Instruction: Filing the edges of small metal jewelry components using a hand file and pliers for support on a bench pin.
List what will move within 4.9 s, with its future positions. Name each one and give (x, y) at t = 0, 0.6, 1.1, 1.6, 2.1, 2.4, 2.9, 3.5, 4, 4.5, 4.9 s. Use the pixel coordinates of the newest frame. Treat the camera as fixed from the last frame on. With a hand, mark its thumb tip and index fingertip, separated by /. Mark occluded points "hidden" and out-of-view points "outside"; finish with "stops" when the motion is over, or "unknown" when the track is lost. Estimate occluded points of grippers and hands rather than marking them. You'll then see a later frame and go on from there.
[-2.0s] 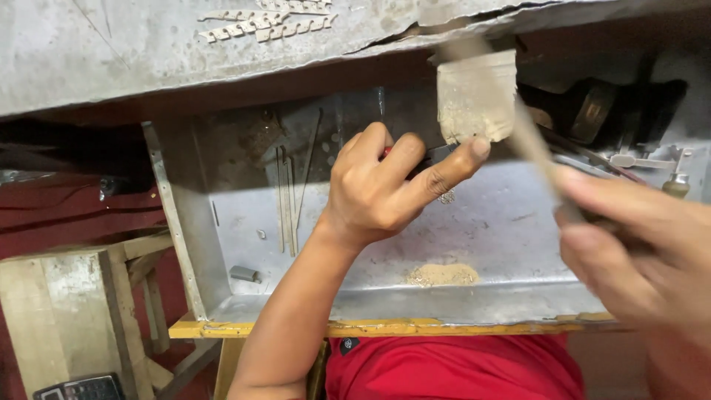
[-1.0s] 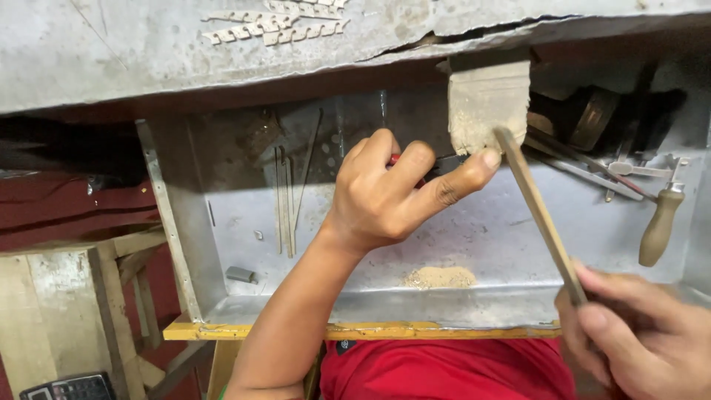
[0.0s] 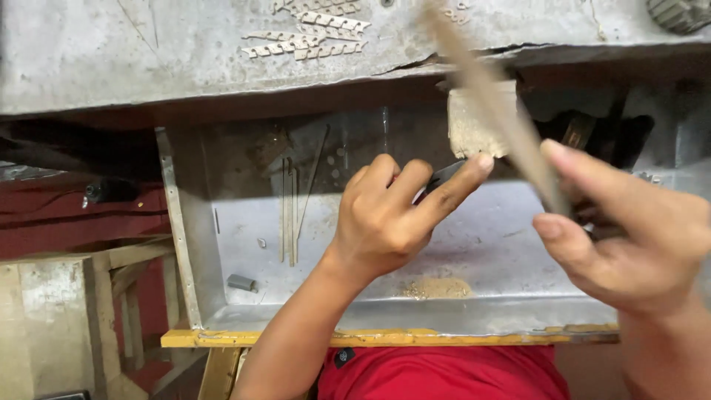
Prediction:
flat metal hand file: (522, 150) (624, 156) (623, 178) (563, 222) (538, 267) (514, 195) (548, 262) (553, 263) (535, 185) (526, 195) (551, 268)
red-handled pliers: (434, 181) (469, 228) (475, 230) (438, 180) (434, 176) (436, 174) stops
left hand: (439, 176)/(482, 159) (483, 236)/(504, 203) (488, 235)/(508, 203) (445, 176)/(484, 169) (463, 168)/(482, 170) (450, 167)/(485, 169) (471, 169)/(486, 169) (460, 165)/(485, 167) (455, 165)/(485, 162) (449, 162)/(489, 166) (465, 162)/(488, 166)
right hand: (530, 212)/(547, 160) (531, 201)/(529, 201) (531, 203)/(534, 200) (579, 271)/(540, 284) (568, 315)/(557, 264) (535, 245)/(533, 196) (580, 313)/(567, 264) (585, 311)/(569, 258) (553, 239)/(551, 190) (539, 241)/(545, 201) (571, 314)/(568, 260)

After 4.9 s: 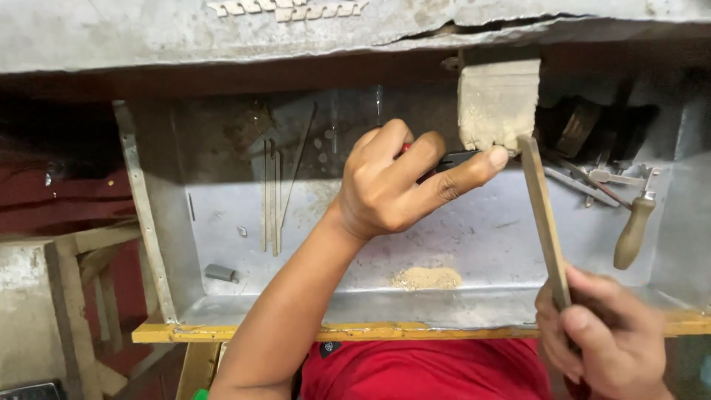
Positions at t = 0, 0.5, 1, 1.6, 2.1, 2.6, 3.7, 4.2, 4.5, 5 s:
flat metal hand file: (554, 267) (588, 158) (632, 224) (704, 275) (710, 53) outside (448, 191) (448, 196) (472, 201) (648, 157)
red-handled pliers: (442, 163) (446, 163) (307, 222) (452, 245) (423, 223) (350, 165) (278, 132) (301, 134) (265, 165) (502, 202)
small silver jewelry piece: hidden hidden (315, 223) (527, 236) hidden hidden hidden hidden hidden hidden
left hand: (469, 150)/(499, 158) (465, 154)/(501, 151) (329, 209)/(294, 225) (466, 237)/(496, 240) (422, 214)/(450, 197) (414, 170)/(397, 177) (312, 131)/(278, 95) (326, 136)/(309, 103) (292, 158)/(219, 116) (457, 209)/(505, 188)
right hand: (573, 314)/(574, 259) (590, 240)/(598, 171) (635, 248)/(628, 261) (612, 267)/(614, 235) (538, 124)/(548, 132) outside (455, 200)/(455, 187) (453, 210)/(460, 186) (476, 214)/(479, 195) (534, 195)/(538, 186)

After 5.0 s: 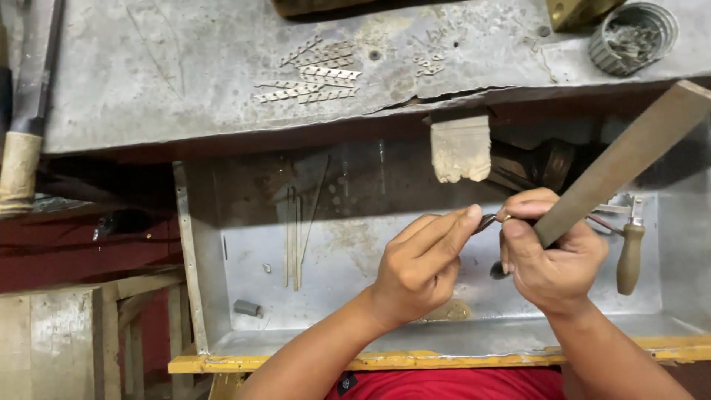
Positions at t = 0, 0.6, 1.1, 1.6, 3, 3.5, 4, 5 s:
flat metal hand file: (594, 186) (599, 180) (578, 176) (547, 188) (546, 275) (548, 249) (498, 220) (539, 231)
red-handled pliers: (475, 227) (483, 228) (482, 237) (447, 226) (429, 196) stops
small silver jewelry piece: (504, 218) (501, 219) (504, 222) (491, 211) hidden hidden hidden hidden
left hand: (443, 236)/(473, 214) (443, 243)/(483, 216) (453, 251)/(488, 218) (451, 233)/(479, 214) (452, 189)/(471, 193) (434, 199)/(465, 188) stops
right hand: (509, 222)/(512, 215) (505, 223)/(519, 209) (510, 226)/(508, 222) (536, 245)/(523, 191) (586, 325)/(556, 277) (581, 298)/(564, 251) (519, 252)/(512, 215) (573, 283)/(553, 229)

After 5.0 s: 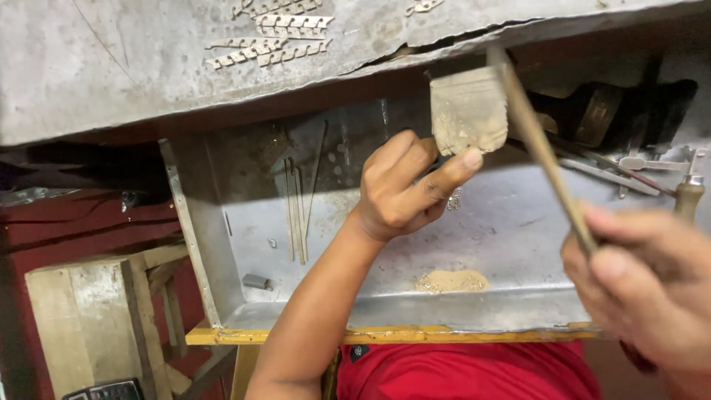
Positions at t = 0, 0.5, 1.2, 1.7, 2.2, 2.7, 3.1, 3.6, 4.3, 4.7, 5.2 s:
flat metal hand file: (569, 206) (476, 154) (483, 149) (537, 204) (557, 258) (627, 133) (616, 123) (612, 128) (536, 199) (575, 257) (493, 154)
red-handled pliers: (433, 166) (437, 163) (435, 161) (440, 164) (437, 170) (433, 172) (463, 227) (464, 228) (435, 172) stops
left hand: (448, 168)/(474, 155) (447, 164)/(474, 159) (451, 166)/(475, 154) (451, 163)/(480, 156) (442, 167)/(480, 160) (446, 171)/(478, 157) (482, 232)/(501, 195) (475, 213)/(503, 190) (446, 164)/(487, 157) (443, 156)/(490, 156) (455, 164)/(482, 153)
right hand: (609, 269)/(587, 204) (530, 207)/(515, 159) (544, 209)/(526, 155) (568, 248)/(550, 201) (593, 305)/(574, 251) (544, 190)/(548, 126) (530, 201)/(522, 185) (541, 202)/(544, 155) (567, 239)/(555, 198) (610, 280)/(589, 241) (532, 205)/(526, 145)

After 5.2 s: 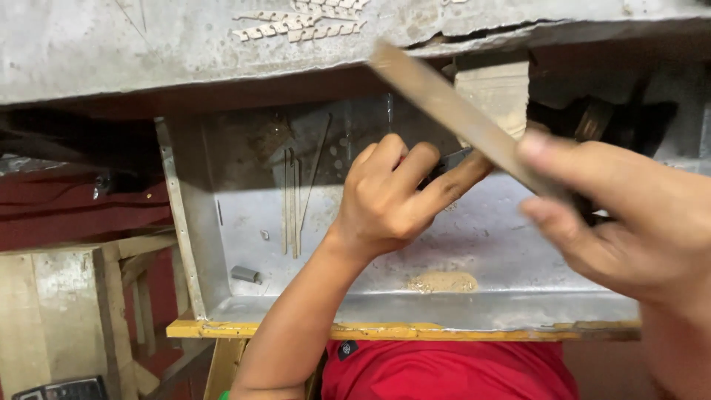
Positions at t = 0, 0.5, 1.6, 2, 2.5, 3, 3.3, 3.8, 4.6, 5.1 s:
flat metal hand file: (500, 150) (636, 149) (622, 136) (621, 135) (568, 199) (537, 231) (537, 174) (540, 200) (509, 159) (543, 199)
red-handled pliers: (441, 164) (472, 218) (473, 224) (475, 225) (447, 171) (446, 164) stops
small silver jewelry piece: hidden (531, 194) (527, 209) (529, 205) hidden hidden hidden hidden hidden hidden
left hand: (463, 157)/(491, 148) (489, 222)/(509, 188) (483, 233)/(505, 200) (486, 231)/(508, 198) (455, 168)/(491, 154) (456, 166)/(493, 157) (457, 156)/(492, 153) (468, 156)/(495, 155) stops
right hand: (534, 201)/(532, 143) (531, 195)/(536, 186) (531, 214)/(528, 202) (535, 209)/(528, 196) (592, 255)/(590, 185) (558, 270)/(549, 229) (562, 209)/(549, 164) (558, 231)/(552, 193) (543, 203)/(531, 159) (561, 234)/(553, 194)

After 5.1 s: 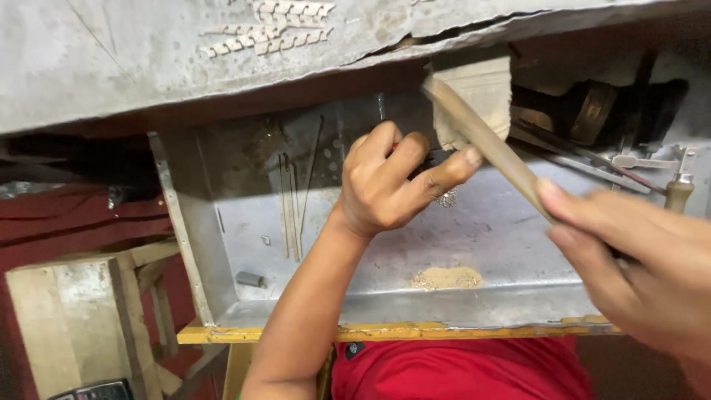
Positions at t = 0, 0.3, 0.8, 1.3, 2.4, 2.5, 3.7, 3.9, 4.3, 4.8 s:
flat metal hand file: (535, 194) (566, 194) (479, 151) (523, 185) (575, 253) (558, 233) (564, 255) (512, 180) (556, 247) (626, 136)
right hand: (556, 230)/(545, 188) (591, 236)/(576, 189) (527, 202)/(514, 154) (541, 219)/(532, 179) (601, 285)/(580, 229) (576, 261)/(563, 219) (588, 282)/(563, 234) (531, 212)/(528, 172) (580, 281)/(563, 231) (545, 205)/(552, 121)

